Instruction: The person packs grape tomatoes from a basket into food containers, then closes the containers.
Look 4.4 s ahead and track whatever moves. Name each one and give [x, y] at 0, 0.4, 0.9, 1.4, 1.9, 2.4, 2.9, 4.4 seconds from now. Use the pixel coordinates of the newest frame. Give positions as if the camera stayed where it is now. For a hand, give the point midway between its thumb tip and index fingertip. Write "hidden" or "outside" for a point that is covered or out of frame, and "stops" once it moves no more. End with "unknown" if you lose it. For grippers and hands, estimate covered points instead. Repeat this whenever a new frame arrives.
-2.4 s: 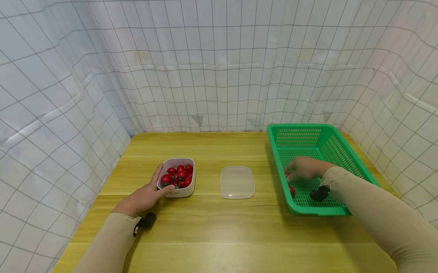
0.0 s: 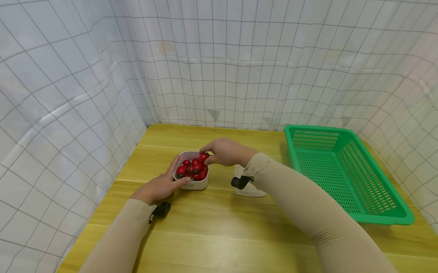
red grape tomato: [204, 157] [203, 157] [202, 158] [200, 158] [196, 162] stops
right hand: [195, 160] [194, 159] [193, 160] [192, 160] [189, 162] [195, 153] [262, 137] [296, 189]

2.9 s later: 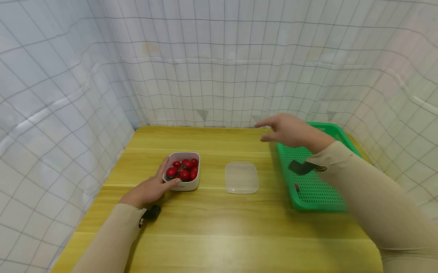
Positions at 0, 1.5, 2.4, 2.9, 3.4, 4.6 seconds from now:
red grape tomato: [297, 187] [297, 187] [295, 183] [297, 176] [302, 158] [217, 147]
right hand: [250, 135] [286, 185] [285, 186] [288, 180] [291, 164] [208, 152]

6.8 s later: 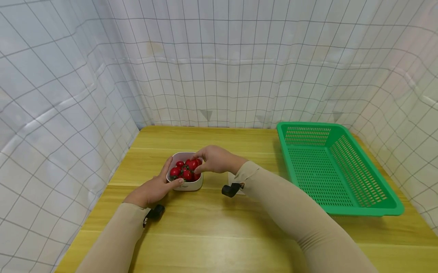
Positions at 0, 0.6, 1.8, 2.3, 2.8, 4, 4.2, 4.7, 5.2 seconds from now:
left hand: [171, 167] [171, 168] [172, 166] [197, 160] [225, 169] [229, 178] stops
right hand: [186, 167] [186, 166] [208, 159] [238, 167] [248, 174] [250, 180] [245, 179] [241, 179] [240, 181]

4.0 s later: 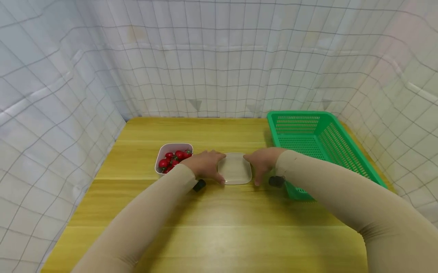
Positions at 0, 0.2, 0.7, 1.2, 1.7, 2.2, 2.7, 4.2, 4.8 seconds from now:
translucent square plastic lid: [235, 168] [235, 168] [235, 168] [231, 169] [231, 168] [231, 166] [229, 153] [220, 141] [201, 139]
left hand: [219, 169] [218, 170] [217, 169] [218, 171] [218, 171] [218, 168] [214, 154] [202, 133] [185, 126]
right hand: [241, 170] [236, 169] [232, 170] [231, 171] [230, 170] [228, 166] [225, 151] [222, 130] [209, 123]

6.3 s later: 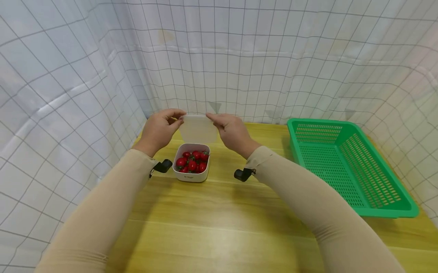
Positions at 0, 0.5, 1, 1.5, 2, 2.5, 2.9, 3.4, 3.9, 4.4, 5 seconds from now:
translucent square plastic lid: [198, 129] [197, 131] [196, 133] [194, 136] [193, 139] [192, 140] [191, 143] [191, 147] [192, 151] [193, 153] [193, 156]
left hand: [178, 118] [178, 120] [176, 123] [174, 129] [173, 135] [172, 139] [173, 142] [172, 149] [171, 157] [170, 163] [170, 167]
right hand: [202, 119] [202, 122] [200, 126] [198, 132] [197, 137] [197, 140] [196, 144] [196, 150] [194, 158] [194, 161] [195, 166]

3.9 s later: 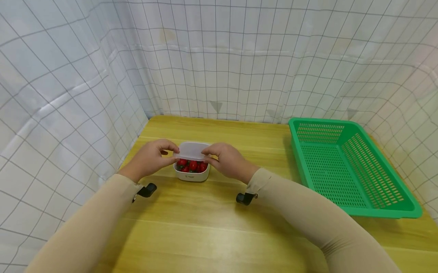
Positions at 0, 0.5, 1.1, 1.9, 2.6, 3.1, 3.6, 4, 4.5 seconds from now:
left hand: [172, 156] [171, 162] [171, 167] [180, 156] stops

